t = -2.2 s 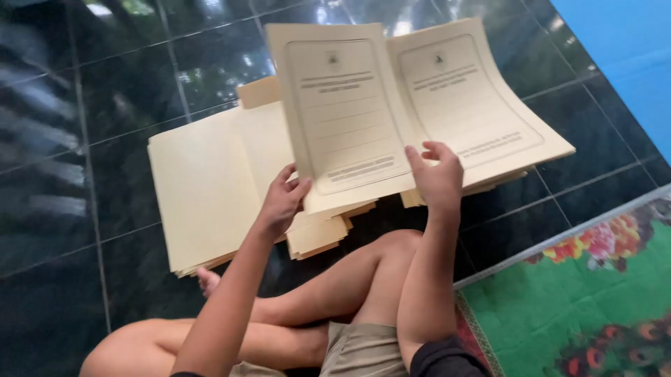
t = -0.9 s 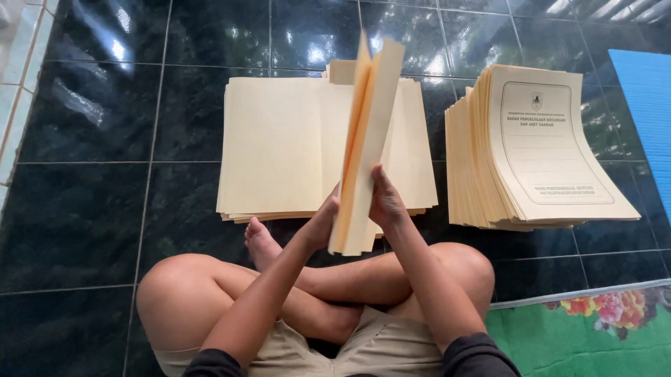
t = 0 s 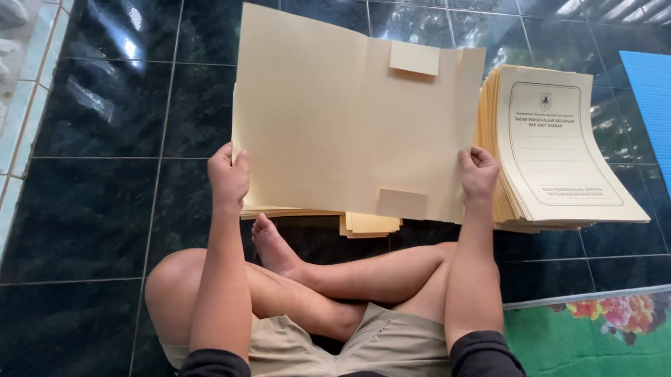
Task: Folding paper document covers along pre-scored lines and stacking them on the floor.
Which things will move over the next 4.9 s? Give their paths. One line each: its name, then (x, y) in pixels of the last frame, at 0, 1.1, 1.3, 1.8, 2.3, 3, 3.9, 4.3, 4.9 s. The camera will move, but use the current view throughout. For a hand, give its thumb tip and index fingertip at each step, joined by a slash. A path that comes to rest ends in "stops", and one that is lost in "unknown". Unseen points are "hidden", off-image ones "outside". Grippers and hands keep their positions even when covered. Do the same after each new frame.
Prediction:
cream printed paper folder: (354, 124) (338, 117) (329, 124) (332, 127) (333, 138) (337, 134) (317, 149) stops
left hand: (243, 151)/(244, 143) (229, 152)/(228, 140) (227, 151)/(226, 139) (230, 150)/(228, 139) (358, 227)/(357, 171) (371, 231)/(373, 190) (346, 214)/(346, 185) (358, 219)/(353, 185) (355, 217)/(353, 186)
right hand: (463, 151)/(465, 148) (448, 146)/(446, 161) (431, 147)/(431, 141) (428, 144)/(424, 136) (423, 142)/(417, 135) (417, 146)/(417, 143) (407, 178)/(422, 148) (342, 146)/(350, 131) (327, 110)/(339, 87)

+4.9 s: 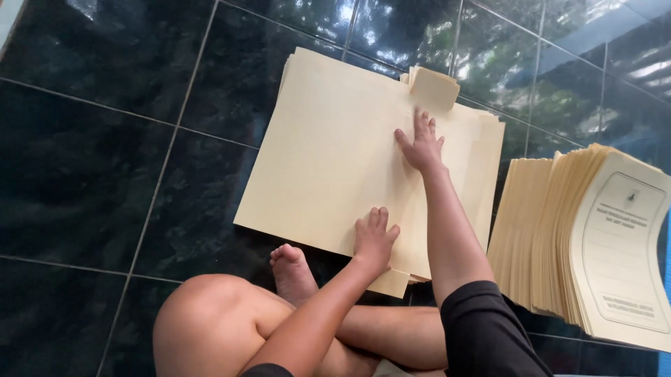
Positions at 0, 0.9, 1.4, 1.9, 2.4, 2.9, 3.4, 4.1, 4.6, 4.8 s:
right hand: (397, 130)/(417, 108) (445, 191)/(461, 179) (442, 250)/(437, 240) (447, 201)/(449, 189) (457, 167)/(456, 150) (453, 210)/(453, 186) (445, 250)/(445, 225) (455, 183)/(454, 161) (457, 188)/(456, 167) (453, 208)/(452, 185)

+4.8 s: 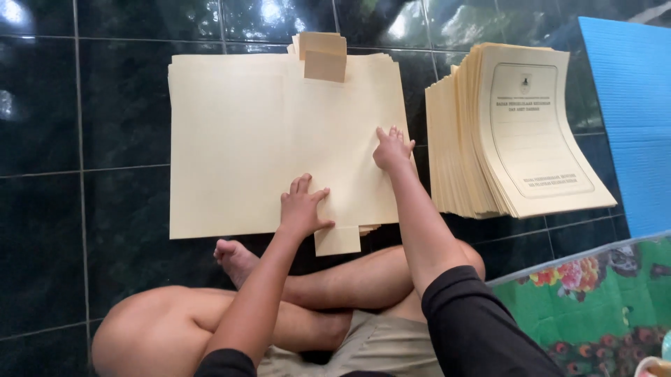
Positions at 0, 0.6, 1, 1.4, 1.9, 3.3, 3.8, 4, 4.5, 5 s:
cream printed paper folder: (287, 143) (285, 141) (283, 152) (285, 152) (281, 138) (281, 150) (269, 140) (278, 133) (257, 135) (257, 135)
left hand: (333, 225)/(326, 194) (334, 226)/(327, 193) (331, 224)/(325, 193) (331, 224)/(325, 193) (330, 226)/(324, 193) (332, 246)/(322, 187) (338, 246)/(325, 196) (330, 244)/(317, 193) (342, 219)/(323, 193) (516, 202)/(493, 213)
right hand: (385, 150)/(379, 129) (388, 172)/(382, 151) (382, 127)/(374, 106) (383, 126)/(374, 104) (388, 183)/(381, 163) (374, 138)/(397, 123) (378, 178)/(384, 175) (391, 163)/(397, 162) (408, 157)/(418, 151) (564, 215)/(562, 230)

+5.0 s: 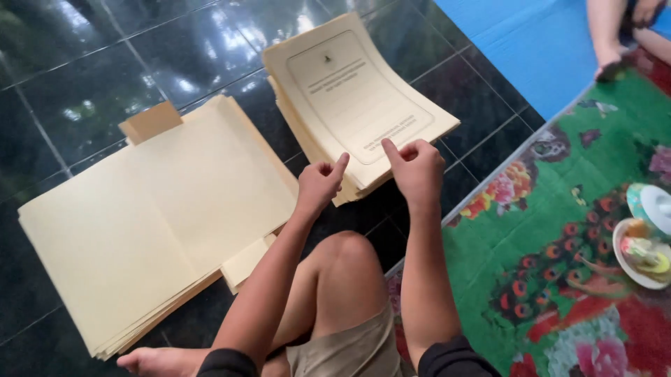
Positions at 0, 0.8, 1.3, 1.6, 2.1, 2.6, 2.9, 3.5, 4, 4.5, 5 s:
cream printed paper folder: (354, 99) (347, 103) (348, 105) (343, 115) (204, 153) (166, 183) (160, 194) (129, 212) (156, 197) (136, 208) (145, 227)
left hand: (346, 158)/(338, 179) (320, 156)/(317, 163) (319, 165)/(319, 184) (306, 167)/(309, 161) (146, 261)/(146, 242) (102, 312)/(101, 291) (129, 297)/(90, 286) (192, 309)/(149, 265) (125, 299)/(134, 294) (36, 343)/outside (210, 282)/(195, 254)
right hand: (385, 145)/(401, 157) (366, 167)/(372, 179) (372, 171)/(378, 184) (361, 177)/(365, 188) (338, 165)/(288, 166) (207, 226)/(196, 214) (203, 237)/(199, 207) (162, 268)/(169, 223) (200, 227)/(199, 224) (237, 208)/(237, 192) (220, 210)/(208, 185)

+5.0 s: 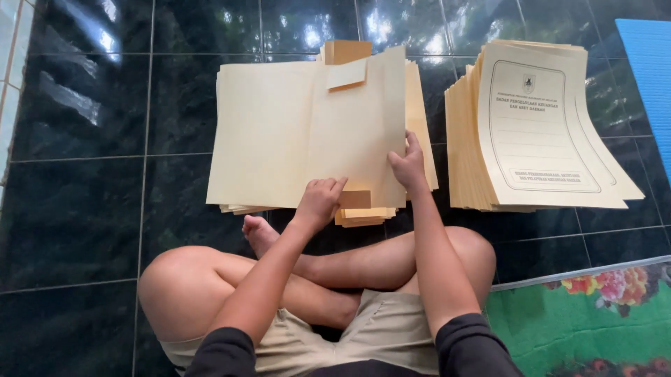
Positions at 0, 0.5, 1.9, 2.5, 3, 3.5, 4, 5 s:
cream printed paper folder: (310, 134) (298, 125) (300, 127) (301, 127) (294, 131) (287, 125) stops
left hand: (337, 206)/(344, 177) (350, 213)/(346, 198) (347, 218)/(346, 201) (341, 211)/(345, 198) (340, 202)/(335, 180) (377, 194)/(372, 175) (375, 179)/(370, 170) (371, 169)/(369, 169)
right hand: (394, 156)/(397, 131) (353, 188)/(358, 184) (335, 185)/(354, 179) (410, 174)/(414, 165) (385, 193)/(384, 189) (379, 166)/(372, 147) (372, 122)/(364, 108) (372, 112)/(365, 98)

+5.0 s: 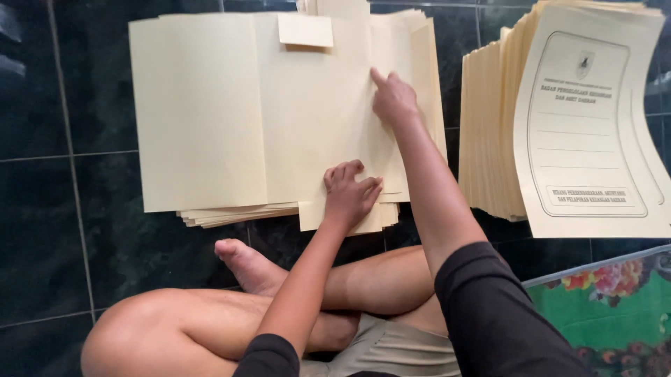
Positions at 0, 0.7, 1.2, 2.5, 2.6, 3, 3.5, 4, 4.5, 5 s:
cream printed paper folder: (264, 110) (268, 116) (270, 125) (272, 119) (273, 116) (270, 118) (264, 122) (273, 125) (267, 143) (265, 134)
left hand: (378, 187)/(376, 185) (381, 195)/(377, 183) (378, 183)/(368, 147) (383, 191)/(382, 172) (381, 197)/(381, 176) (377, 190)/(376, 178) (366, 189)/(365, 159) (345, 208)/(334, 178) (330, 209)/(330, 182) (328, 196)/(330, 194)
right hand: (381, 94)/(373, 71) (398, 205)/(386, 192) (388, 157)/(381, 132) (392, 186)/(384, 164) (386, 192)/(387, 165) (386, 136)/(380, 112) (382, 93)/(375, 63) (388, 183)/(385, 159) (354, 167)/(346, 146) (269, 84)/(282, 52)

